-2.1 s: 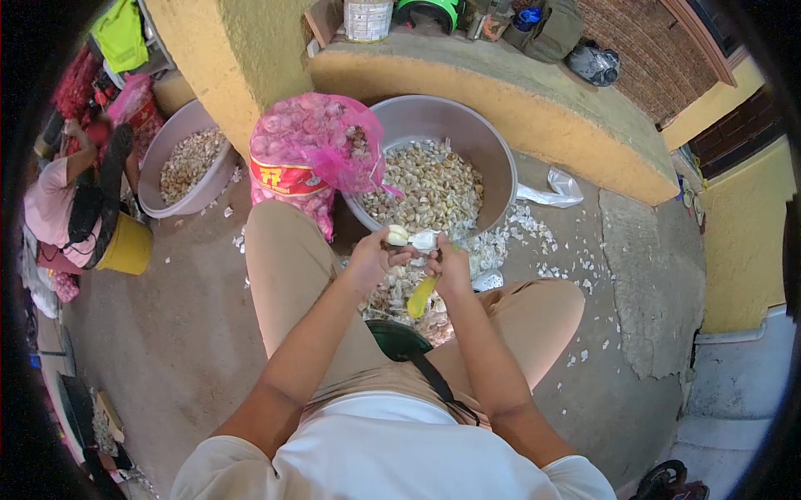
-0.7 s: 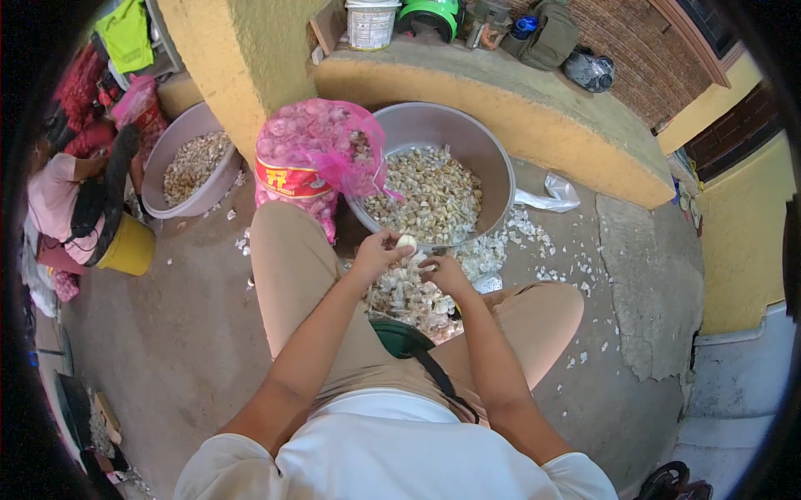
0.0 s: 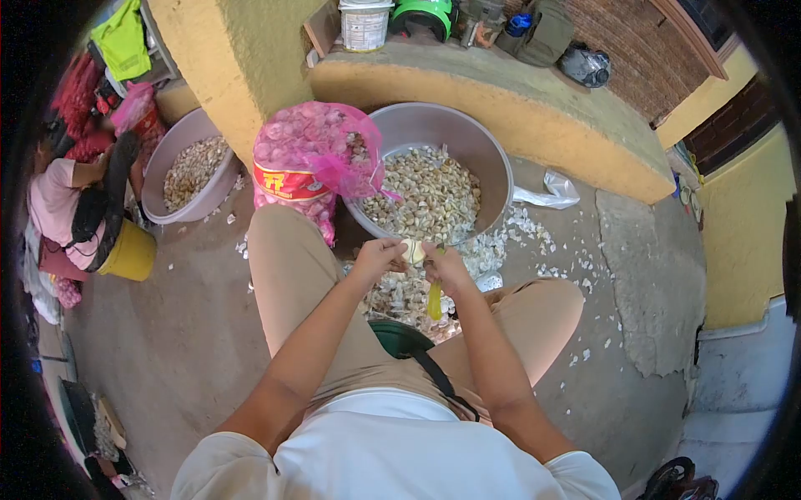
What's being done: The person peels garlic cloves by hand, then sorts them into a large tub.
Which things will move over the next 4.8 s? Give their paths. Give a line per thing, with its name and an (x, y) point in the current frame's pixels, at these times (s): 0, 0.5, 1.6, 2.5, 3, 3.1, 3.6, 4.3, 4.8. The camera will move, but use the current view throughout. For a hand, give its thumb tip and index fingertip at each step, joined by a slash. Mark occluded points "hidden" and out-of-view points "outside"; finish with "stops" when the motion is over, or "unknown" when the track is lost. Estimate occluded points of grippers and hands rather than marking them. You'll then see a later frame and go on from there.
knife with yellow-green handle: (436, 289) (435, 288) (439, 283) (429, 288) (426, 290) (430, 291) (450, 263) (476, 211) (469, 203)
partly peeled garlic piece: (412, 251) (414, 248) (432, 245) (419, 248) (414, 250) (428, 251) hidden hidden hidden
left hand: (405, 246)/(407, 249) (401, 239)/(409, 241) (405, 258)/(403, 259) (415, 252)/(414, 254) (409, 250)/(410, 250) (401, 242)/(401, 242) (413, 256)/(407, 248) (359, 150)/(355, 150) (354, 135)/(347, 130)
right hand: (425, 243)/(425, 255) (426, 241)/(424, 247) (426, 248)/(428, 242) (424, 245)/(423, 243) (419, 248)/(419, 249) (421, 252)/(421, 251) (447, 217)/(444, 218) (456, 184)/(453, 185) (451, 182)/(447, 184)

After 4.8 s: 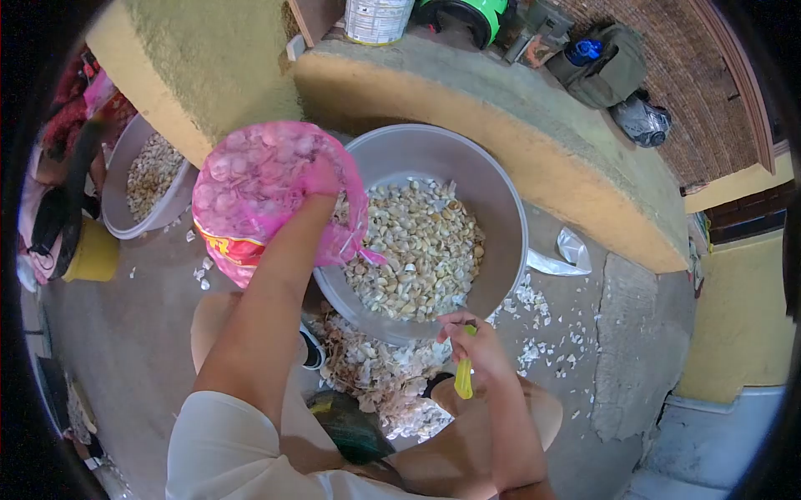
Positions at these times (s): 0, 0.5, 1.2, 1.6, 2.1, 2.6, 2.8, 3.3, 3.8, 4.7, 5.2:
knife with yellow-green handle: (464, 364) (463, 359) (441, 394) (404, 443) (392, 462) (381, 477) (372, 478) (407, 473) (401, 432) (401, 424) (401, 420)
whole white garlic bulb: hidden hidden (370, 337) (374, 423) (370, 424) (357, 423) (358, 429) (362, 415) (376, 422) (360, 394) (379, 416)
left hand: (334, 169)/(328, 158) (341, 170)/(336, 162) (365, 318)/(378, 314) (368, 416)/(387, 399) (370, 411)/(376, 403) (355, 408)/(365, 409) (357, 400)/(374, 412) (356, 393)/(371, 400) (376, 414)/(373, 403) (344, 375)/(367, 379) (373, 404)/(385, 402)
right hand: (448, 327)/(442, 320) (444, 324)/(440, 318) (418, 366)/(418, 345) (381, 436)/(390, 420) (371, 435)/(381, 432) (353, 434)/(351, 439) (364, 445)/(352, 434) (378, 431)/(374, 433) (377, 428)/(381, 433) (386, 414)/(411, 400) (380, 418)/(386, 412)

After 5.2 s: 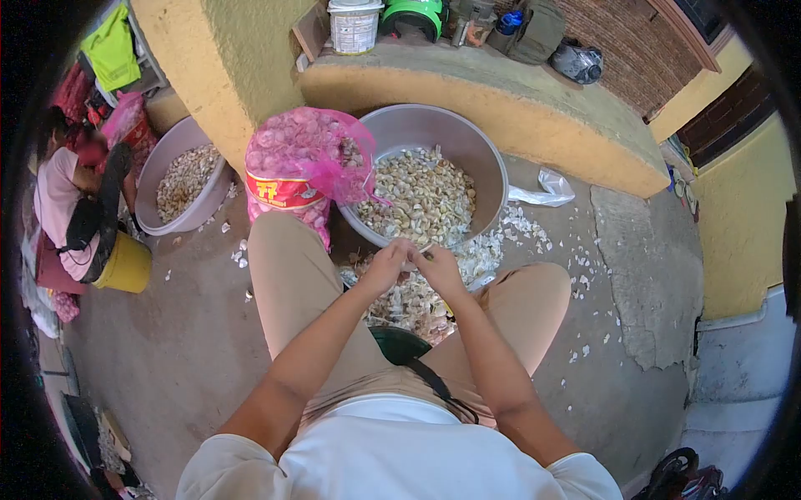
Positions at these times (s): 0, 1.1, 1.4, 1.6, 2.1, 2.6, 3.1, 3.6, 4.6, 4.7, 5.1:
knife with yellow-green handle: (428, 256) (436, 289) (439, 298) (438, 289) (462, 310) (438, 281) (438, 275) (442, 270) (436, 269) stops
whole white garlic bulb: (411, 259) (401, 246) (407, 254) (401, 248) (396, 247) (408, 250) (409, 252) (397, 238) (409, 257) stops
left hand: (404, 241)/(414, 250) (390, 229)/(407, 232) (400, 242)/(404, 237) (394, 238)/(399, 232) (388, 236)/(398, 229) (399, 249)/(413, 231) (406, 254)/(416, 236) (396, 238)/(400, 222) (413, 269)/(420, 249) (412, 268)/(420, 249) (409, 261)/(416, 241)
right hand: (411, 252)/(416, 257) (419, 259)/(425, 255) (418, 257)/(423, 249) (432, 259)/(430, 253) (428, 279)/(437, 268) (424, 274)/(425, 272) (418, 258)/(423, 275) (421, 264)/(428, 274) (419, 272)/(434, 272) (418, 271)/(428, 273) (417, 266)/(422, 272)

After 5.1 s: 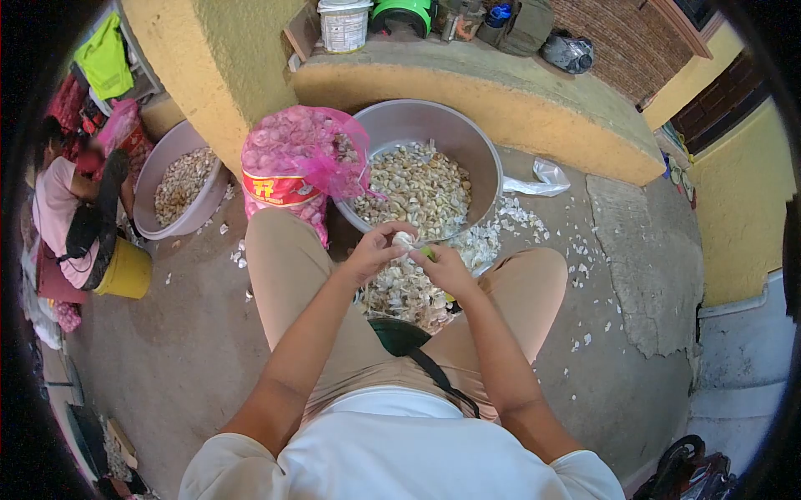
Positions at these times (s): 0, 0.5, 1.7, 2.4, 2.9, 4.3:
left hand: (405, 249)/(411, 229) (407, 235)/(414, 226) (358, 207)/(409, 208) (387, 212)/(418, 224) (404, 233)/(415, 239) (397, 231)/(405, 222)
right hand: (413, 254)/(418, 260) (414, 247)/(421, 264) (420, 245)/(418, 256) (427, 245)/(433, 263) (414, 246)/(422, 258) (419, 248)/(416, 227)

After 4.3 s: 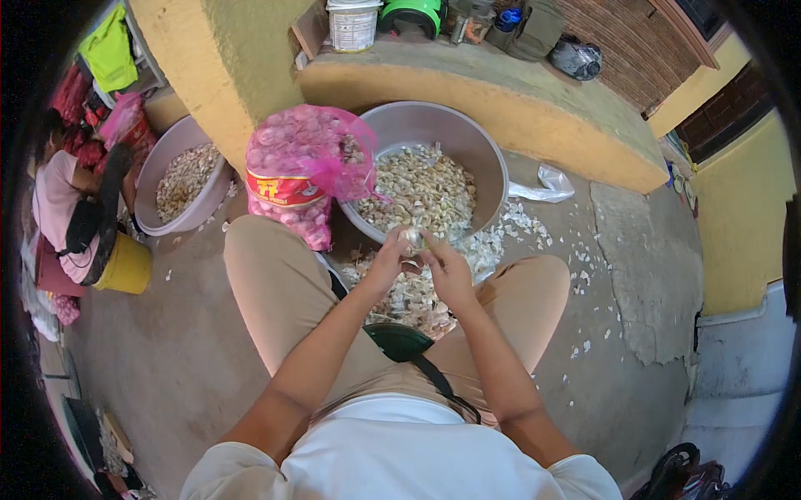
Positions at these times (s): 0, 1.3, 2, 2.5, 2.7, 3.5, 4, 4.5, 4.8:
knife with yellow-green handle: hidden (429, 247) (448, 243) (438, 272) (436, 274) (436, 266) stops
whole white garlic bulb: (412, 240) (415, 248) (412, 245) (406, 251) (414, 258) (417, 256) (416, 257) (412, 249) (418, 247)
left hand: (405, 238)/(413, 228) (410, 245)/(414, 233) (420, 257)/(418, 236) (401, 231)/(414, 253) (408, 238)/(417, 252) (412, 241)/(423, 248) (406, 241)/(415, 258) (400, 231)/(410, 255) (409, 236)/(417, 249)
right hand: (427, 256)/(424, 235) (428, 253)/(425, 240) (445, 244)/(445, 234) (433, 251)/(426, 257) (422, 255)/(423, 255) (421, 250)/(421, 250) (422, 248)/(421, 252) (415, 252)/(417, 248) (421, 251)/(426, 251)

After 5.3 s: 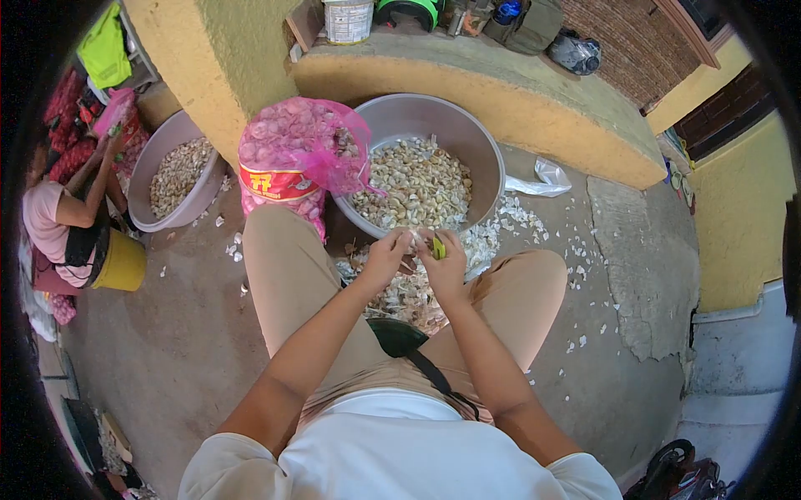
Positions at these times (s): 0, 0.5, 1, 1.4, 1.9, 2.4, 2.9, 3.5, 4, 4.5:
knife with yellow-green handle: (437, 250) (432, 253) (451, 251) (440, 262) (432, 262) (431, 264) (424, 266) (426, 264) (428, 262) (443, 260)
left hand: (408, 234)/(411, 232) (413, 242)/(410, 238) (404, 237)/(407, 231) (407, 239)/(408, 226) (414, 245)/(413, 238) (404, 242)/(404, 245) (410, 239)/(413, 250) (405, 234)/(413, 242) (399, 229)/(410, 239) (403, 258)/(402, 242)
right hand: (421, 245)/(425, 236) (421, 251)/(428, 242) (436, 238)/(434, 243) (421, 249)/(422, 252) (411, 262)/(417, 241) (410, 259)/(419, 240) (405, 262)/(409, 247) (406, 254)/(408, 248) (409, 253)/(407, 246) (426, 249)/(423, 231)

